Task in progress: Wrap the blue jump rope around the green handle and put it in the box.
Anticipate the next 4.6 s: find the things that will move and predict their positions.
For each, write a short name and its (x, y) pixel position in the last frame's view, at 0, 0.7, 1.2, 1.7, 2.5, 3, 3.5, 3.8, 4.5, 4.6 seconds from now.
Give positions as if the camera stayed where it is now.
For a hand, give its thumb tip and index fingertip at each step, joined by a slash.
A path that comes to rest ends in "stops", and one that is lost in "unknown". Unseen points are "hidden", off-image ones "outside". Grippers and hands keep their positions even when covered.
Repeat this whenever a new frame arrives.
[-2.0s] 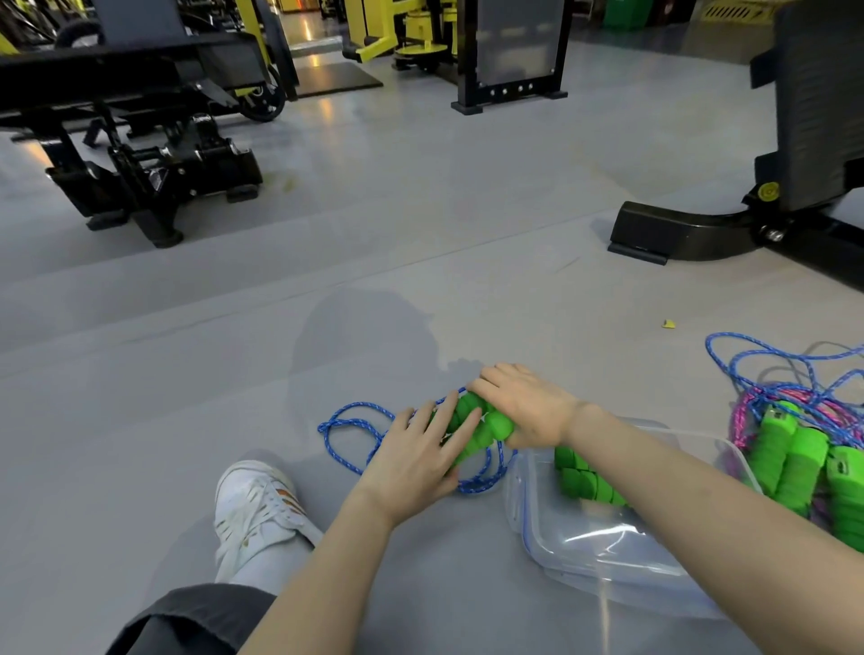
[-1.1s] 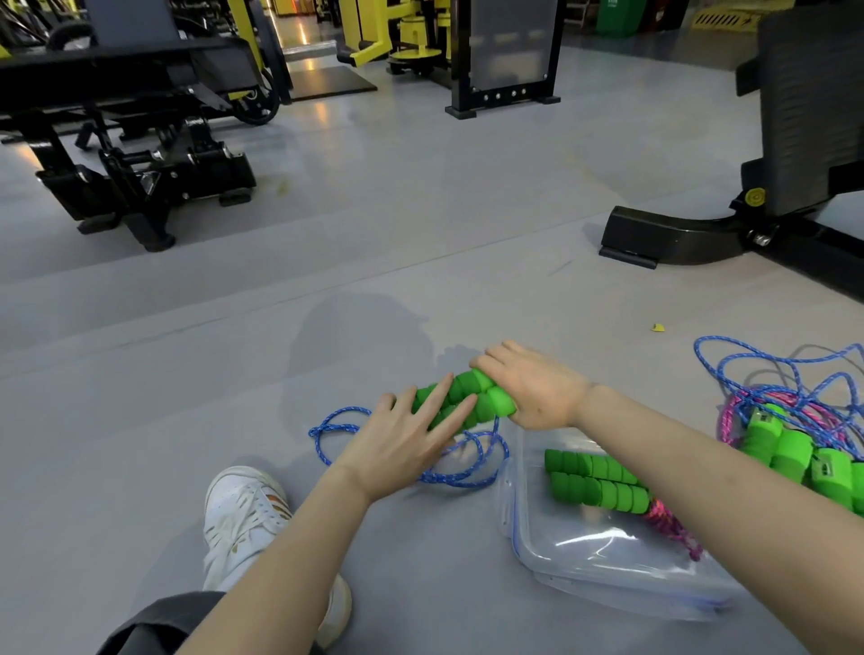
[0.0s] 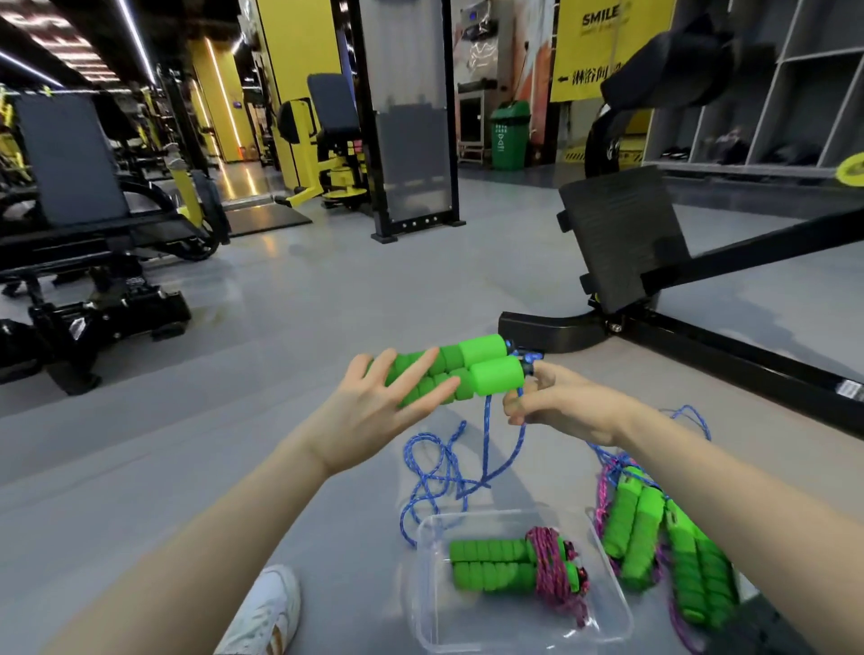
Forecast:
blue jump rope with green handles: (456, 371) (295, 344) (346, 346) (441, 356) (418, 377) (435, 408) (456, 444) (468, 459) (482, 374) (460, 405)
left hand: (397, 391)/(451, 372) (263, 381)/(303, 347) (303, 378)/(347, 349) (388, 389)/(435, 359) (369, 407)/(414, 380) (392, 425)/(436, 406) (405, 463)/(428, 424) (456, 460)/(447, 444) (459, 474)/(451, 472) (414, 446)/(417, 434)
right hand: (506, 424)/(490, 389) (575, 327)/(577, 341) (516, 426)/(508, 360) (473, 364)/(466, 374) (459, 393)/(434, 357) (473, 431)/(459, 385) (480, 440)/(469, 425) (497, 452)/(486, 433) (474, 386)/(487, 368) (471, 400)/(486, 388)

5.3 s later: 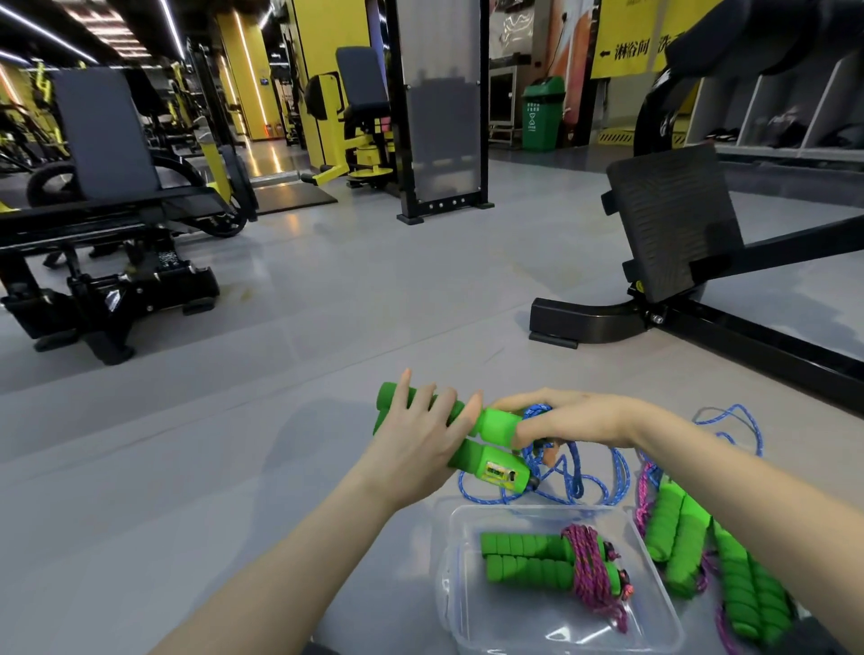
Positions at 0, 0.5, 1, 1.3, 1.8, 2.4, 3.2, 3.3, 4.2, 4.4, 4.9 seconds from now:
blue jump rope with green handles: (466, 435) (455, 417) (482, 422) (500, 439) (501, 441) (501, 442) (493, 399) (504, 396) (573, 453) (574, 395) (460, 376)
left hand: (443, 451)/(465, 391) (454, 443)/(456, 378) (469, 451)/(489, 402) (467, 465)/(509, 441) (470, 464)/(511, 444) (461, 474)/(517, 450) (435, 438)/(488, 413) (446, 434)/(497, 409) (523, 470)/(565, 465) (510, 424)/(560, 413) (410, 400)/(458, 386)
right hand: (510, 447)/(479, 433) (497, 471)/(479, 385) (524, 439)/(504, 386) (535, 459)/(516, 411) (542, 464)/(511, 411) (535, 460)/(510, 412) (555, 405)/(539, 408) (571, 394)/(545, 396) (531, 356)/(591, 371) (572, 390)/(583, 394) (531, 383)/(542, 412)

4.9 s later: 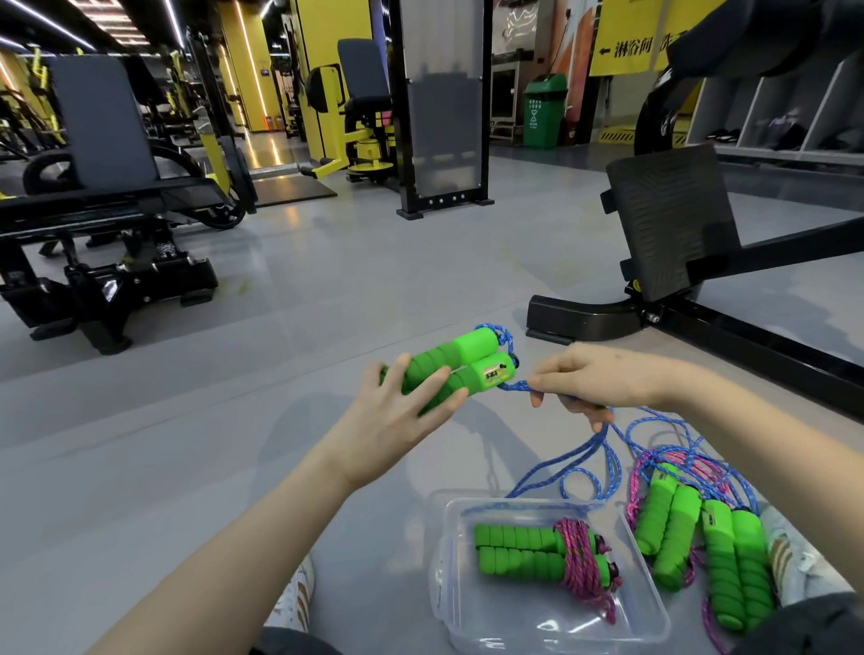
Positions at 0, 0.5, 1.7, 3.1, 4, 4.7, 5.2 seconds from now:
blue jump rope with green handles: (456, 370) (555, 407) (577, 411) (594, 435) (490, 398) (509, 346) (479, 344)
left hand: (406, 393)/(453, 379) (505, 426)/(549, 421) (518, 423)/(569, 421) (535, 446)/(584, 444) (449, 416)/(489, 408) (460, 374)/(504, 363) (422, 377)/(472, 352)
right hand: (526, 378)/(535, 407) (540, 293)/(561, 337) (543, 327)/(566, 349) (547, 346)/(571, 375) (519, 363)/(558, 380) (536, 375)/(535, 401) (521, 388)/(518, 417)

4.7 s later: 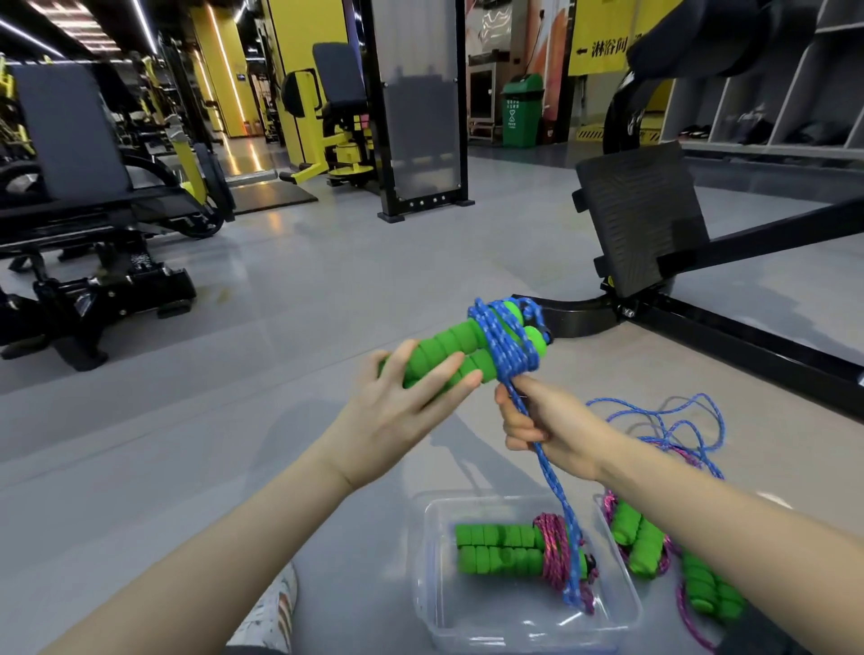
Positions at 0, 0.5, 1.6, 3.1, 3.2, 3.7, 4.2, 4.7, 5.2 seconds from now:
blue jump rope with green handles: (475, 348) (447, 347) (515, 391) (536, 455) (531, 455) (524, 469) (510, 448) (512, 464) (544, 521)
left hand: (427, 379)/(470, 366) (392, 382)/(440, 356) (452, 417)/(502, 401) (553, 428)/(502, 357) (558, 456)/(530, 408) (527, 455)/(519, 445) (513, 431)/(508, 419) (519, 454)/(486, 402) (502, 517)/(529, 512)
right hand: (505, 376)/(503, 401) (491, 389)/(488, 417) (510, 389)/(519, 396) (516, 467)/(512, 385) (511, 472)/(506, 395) (502, 482)/(491, 390) (492, 467)/(485, 375) (507, 500)/(503, 374) (515, 559)/(480, 415)

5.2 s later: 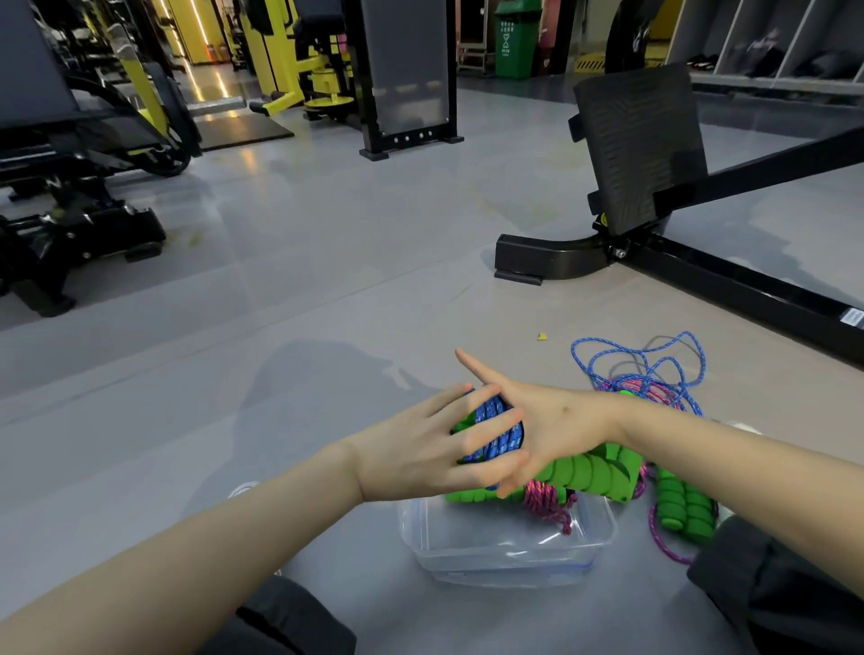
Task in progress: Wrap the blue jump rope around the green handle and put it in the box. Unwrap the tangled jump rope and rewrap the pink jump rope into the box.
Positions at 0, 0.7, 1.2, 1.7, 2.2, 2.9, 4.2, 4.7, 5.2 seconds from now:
blue jump rope with green handles: (527, 448) (524, 494) (513, 514) (505, 521) (508, 520) (483, 525) (467, 523) stops
pink jump rope with green handles: (626, 452) (626, 452) (626, 452) (626, 452) (626, 452) (626, 452) (672, 358) (464, 231) (326, 245)
blue jump rope with green handles: (684, 500) (684, 500) (684, 500) (684, 500) (684, 500) (684, 500) (684, 500) (662, 447) (629, 458)
clear plastic box: (508, 506) (508, 506) (508, 506) (508, 506) (508, 506) (478, 501) stops
left hand: (485, 445)/(512, 439) (489, 489)/(503, 488) (493, 510)/(484, 514) (472, 532)/(491, 518) (495, 528)/(503, 518) (474, 548)/(463, 518) (537, 402)/(577, 347) (401, 297)/(435, 218) (336, 298)/(359, 234)
right hand: (497, 484)/(464, 347) (539, 523)/(505, 453) (529, 528)/(501, 475) (531, 535)/(494, 489) (534, 531)/(494, 494) (567, 478)/(563, 438) (620, 406)/(638, 329) (504, 272)/(494, 232) (452, 317)/(462, 234)

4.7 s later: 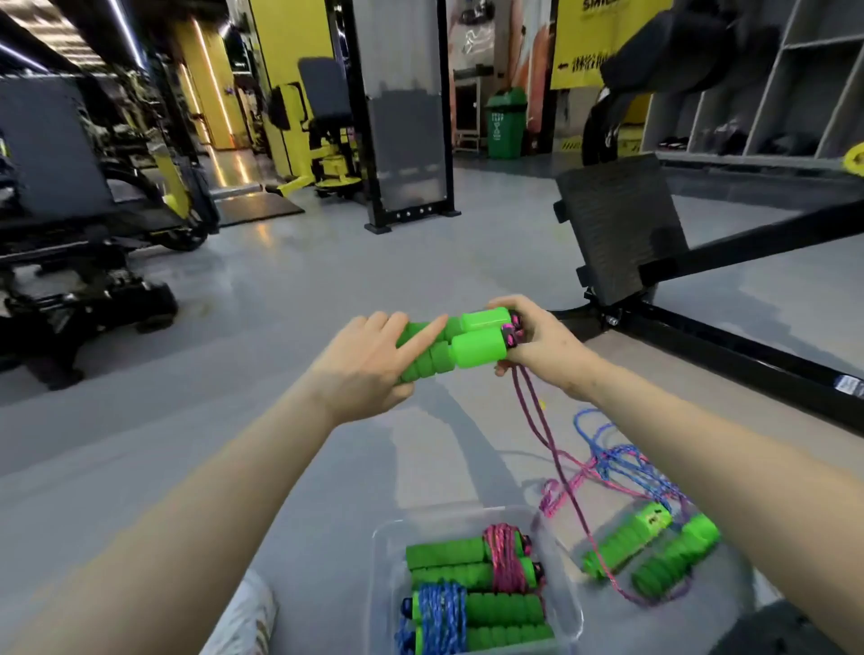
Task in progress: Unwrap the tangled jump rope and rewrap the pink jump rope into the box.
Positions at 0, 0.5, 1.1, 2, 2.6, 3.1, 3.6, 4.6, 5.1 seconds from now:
pink jump rope with green handles: (452, 344) (373, 355) (444, 399) (427, 413) (441, 423) (434, 350) (223, 330) (302, 282) (178, 308)
blue jump rope with green handles: (651, 547) (626, 549) (650, 579) (650, 579) (650, 579) (650, 579) (587, 514) (492, 531) (492, 531)
left hand: (400, 380)/(431, 310) (339, 383)/(361, 325) (406, 406)/(446, 374) (416, 436)/(452, 402) (395, 450)/(455, 436) (366, 385)/(423, 365) (193, 381)/(240, 343) (267, 343)/(314, 298) (150, 369)/(199, 326)
right hand: (497, 356)/(486, 320) (448, 403)/(457, 321) (476, 346)/(457, 372) (468, 434)/(456, 389) (491, 450)/(460, 393) (494, 434)/(476, 411) (524, 337)/(528, 348) (491, 103)/(475, 108) (638, 328)/(657, 349)

